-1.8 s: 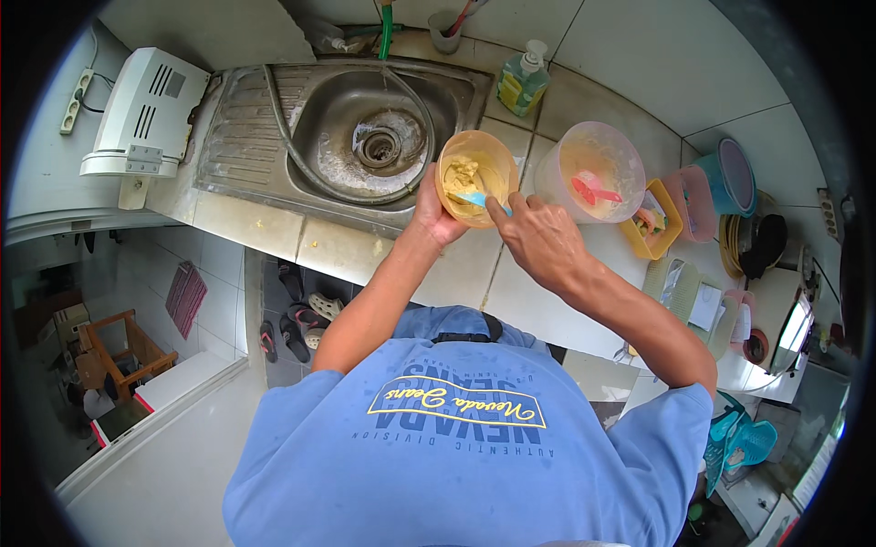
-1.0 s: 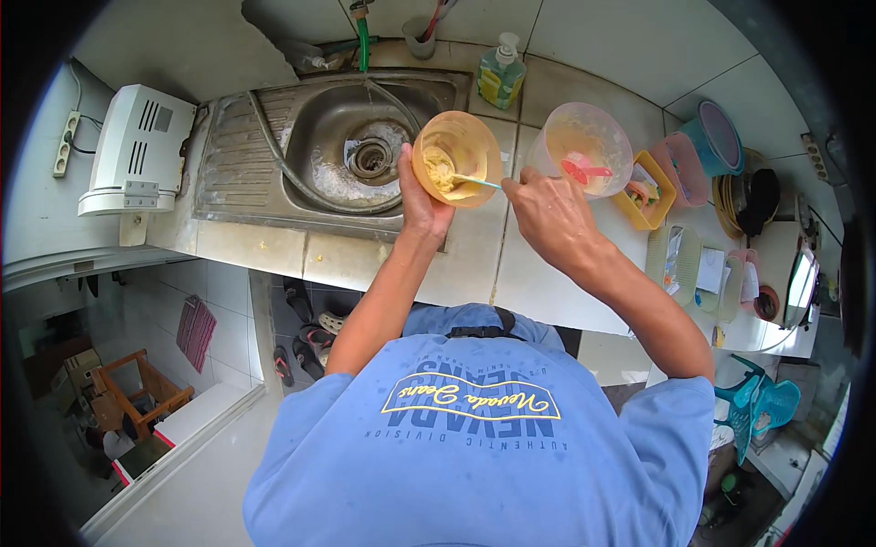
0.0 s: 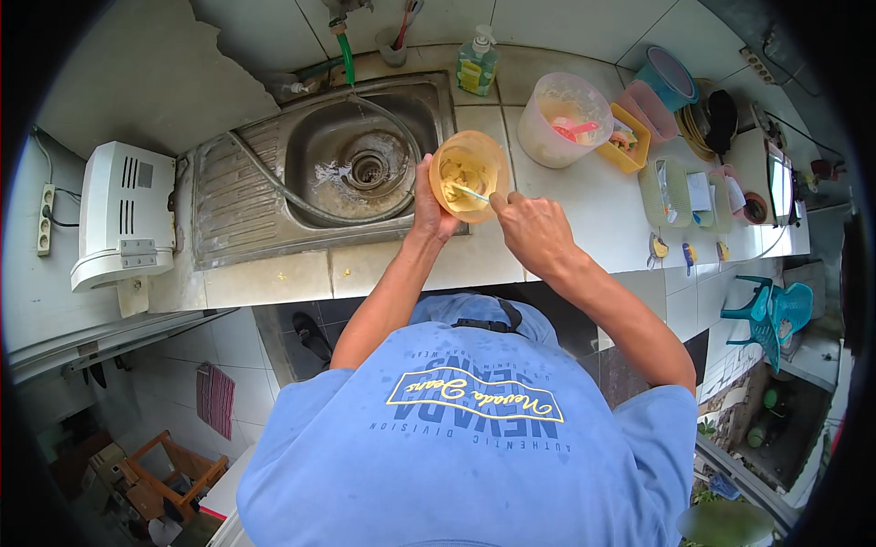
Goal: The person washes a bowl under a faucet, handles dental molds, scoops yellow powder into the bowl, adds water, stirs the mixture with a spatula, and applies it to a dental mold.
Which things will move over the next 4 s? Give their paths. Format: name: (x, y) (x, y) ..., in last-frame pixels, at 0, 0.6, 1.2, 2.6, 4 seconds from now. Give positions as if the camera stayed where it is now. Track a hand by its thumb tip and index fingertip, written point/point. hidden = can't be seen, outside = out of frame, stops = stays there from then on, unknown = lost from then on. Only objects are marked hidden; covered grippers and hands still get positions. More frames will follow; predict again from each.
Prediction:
orange mixing bowl: (469, 176) (465, 181) (464, 175) (461, 173) (456, 194)
blue spatula: (475, 194) (474, 173) (491, 187) (469, 199) (466, 195)
left hand: (429, 150)/(461, 144) (419, 151)/(455, 146) (423, 133)/(463, 139) (428, 162)/(452, 147) (413, 167)/(446, 158)
right hand: (511, 205)/(509, 197) (507, 193)/(507, 183) (525, 186)/(525, 186) (513, 203)/(503, 193) (506, 184)/(499, 181)

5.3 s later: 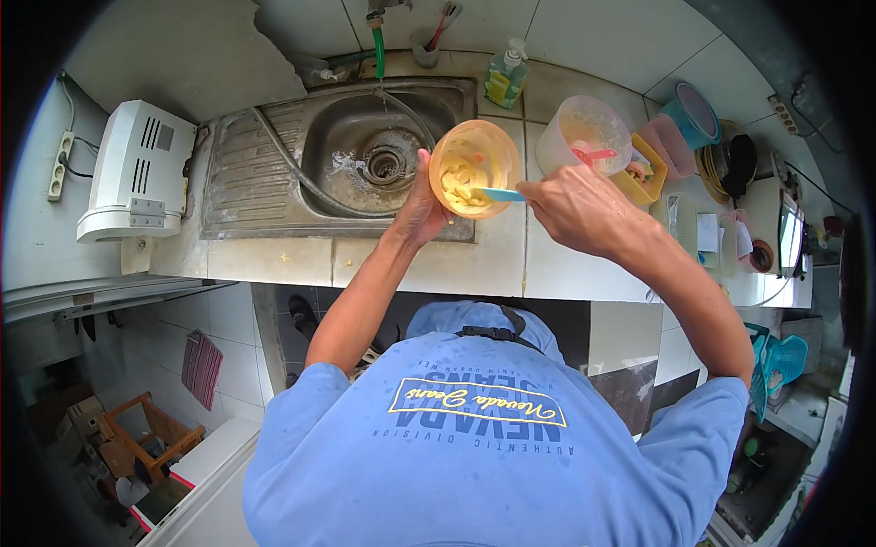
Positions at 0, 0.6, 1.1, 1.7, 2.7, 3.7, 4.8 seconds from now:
orange mixing bowl: (475, 170) (465, 179) (444, 188) (479, 184) (461, 186) (459, 194) hidden
blue spatula: (501, 194) (480, 179) (469, 218) (505, 180) (473, 183) (475, 197) (491, 217)
left hand: (425, 143)/(474, 147) (419, 146)/(460, 140) (413, 167)/(441, 154) (439, 163)/(464, 149) (421, 174)/(448, 154) (418, 179)/(446, 162) unknown
right hand: (557, 195)/(550, 196) (531, 194)/(507, 175) (493, 227)/(484, 223) (524, 211)/(522, 213) (501, 210)/(491, 193) (495, 215)/(488, 213) (511, 237)/(503, 221)

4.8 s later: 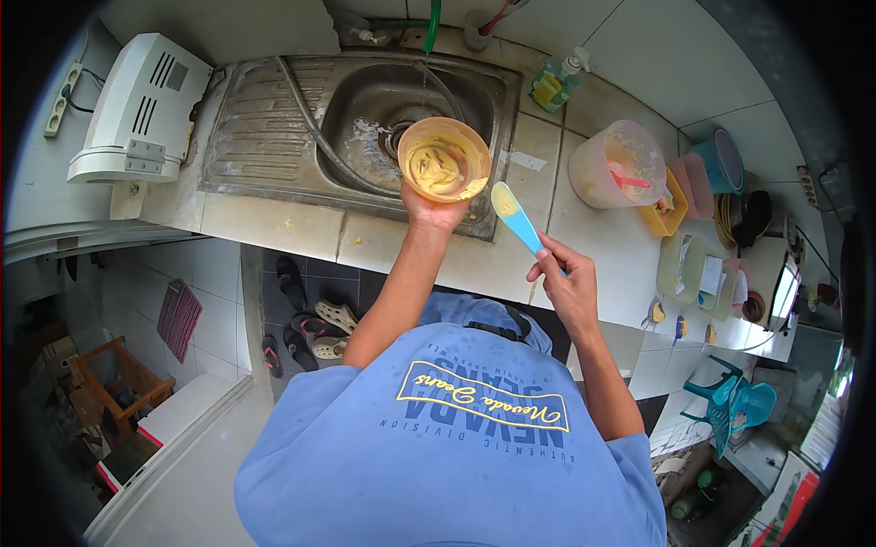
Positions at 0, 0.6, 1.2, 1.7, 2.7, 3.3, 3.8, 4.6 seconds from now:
orange mixing bowl: hidden (419, 165) (379, 170) (338, 229) (375, 215) (410, 220) (496, 240) (630, 371)
blue spatula: (520, 224) (459, 194) (459, 210) (436, 98) (397, 234) (428, 250) (509, 266) (637, 419)
right hand: (537, 249)/(530, 230) (491, 220)/(483, 204) (487, 228)/(475, 205) (451, 104)/(447, 101) (419, 220)/(425, 219) (453, 231)/(465, 235) (538, 271)/(541, 270) (642, 430)/(645, 423)

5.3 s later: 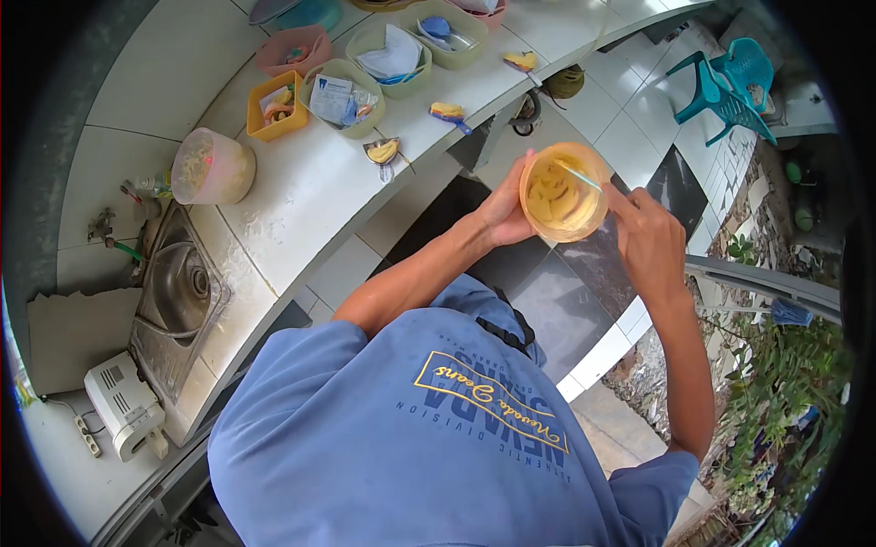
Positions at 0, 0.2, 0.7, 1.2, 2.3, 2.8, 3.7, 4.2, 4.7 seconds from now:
orange mixing bowl: (565, 191) (567, 160) (560, 94) (543, 98) (547, 96) (540, 99) (535, 90) (532, 81) (508, 84)
blue spatula: (583, 178) (582, 144) (571, 148) (560, 130) (572, 97) (560, 105) (556, 90) (552, 82) (533, 115)
left hand: (523, 141)/(567, 156) (532, 115)/(566, 127) (524, 71)/(544, 68) (509, 87)/(531, 76) (507, 90)/(525, 80) (499, 90)/(516, 81) (496, 83)/(513, 70) (491, 80)/(509, 70) (465, 80)/(487, 67)
right hand: (619, 215)/(611, 193) (612, 179)/(597, 154) (591, 126)/(588, 130) (580, 116)/(589, 131) (581, 97)/(589, 105) (570, 97)/(580, 105) (571, 104)/(584, 114) (563, 87)/(577, 97) (544, 102)/(553, 118)

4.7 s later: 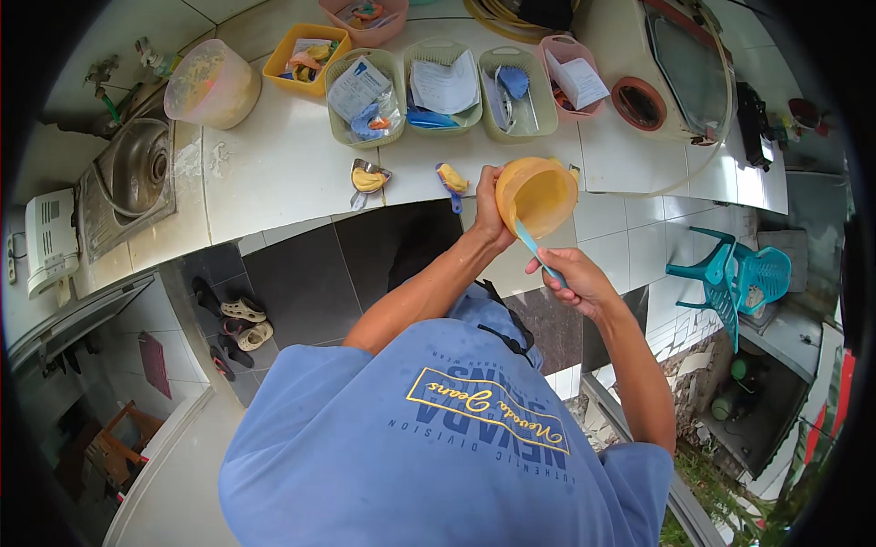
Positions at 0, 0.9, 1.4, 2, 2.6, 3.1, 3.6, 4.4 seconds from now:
orange mixing bowl: (535, 197) (525, 197) (529, 194) (538, 227) (556, 200) (551, 198) (541, 184) (544, 161)
blue spatula: (531, 243) (543, 211) (536, 210) (582, 211) (575, 223) (567, 239) (581, 255) (585, 254)
left hand: (500, 164)/(531, 165) (493, 165)/(525, 165) (496, 158)/(523, 151) (536, 168)/(551, 190) (522, 139)/(562, 157) (515, 142)/(556, 153) (501, 145)/(536, 145) (507, 137)/(537, 128)
right hand: (550, 240)/(545, 260) (569, 220)/(572, 218) (543, 233)/(532, 228) (614, 224)/(614, 217) (604, 258)/(600, 230) (592, 274)/(593, 252) (602, 283)/(594, 267) (594, 293)/(601, 265)

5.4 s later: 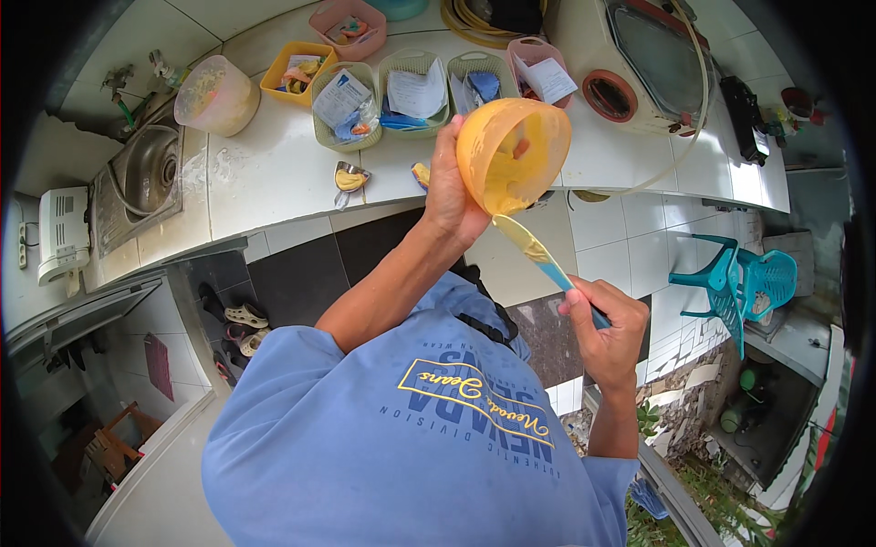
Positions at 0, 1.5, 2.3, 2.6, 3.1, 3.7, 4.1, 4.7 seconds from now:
orange mixing bowl: (513, 155) (485, 145) stops
blue spatula: (545, 263) (638, 255) (557, 177) (479, 135) (424, 83) (424, 79) (388, 94) (369, 109)
yellow dental cast: (293, 77) (293, 77) (274, 58) (264, 48) (239, 44) (236, 33) (246, 31) (241, 38)
left hand: (454, 114)/(500, 106) (426, 165)/(448, 170) (312, 57)/(303, 57) (254, 52)/(273, 42) (246, 55)/(276, 20) (262, 61)/(272, 11) (290, 82)/(246, 43) (290, 76)/(248, 55)
right hand: (570, 289)/(568, 268) (645, 281)/(628, 270) (563, 197)/(548, 193) (493, 151)/(479, 153) (435, 106)/(433, 107) (432, 105)/(432, 104) (399, 124)/(404, 102) (384, 138)/(390, 109)

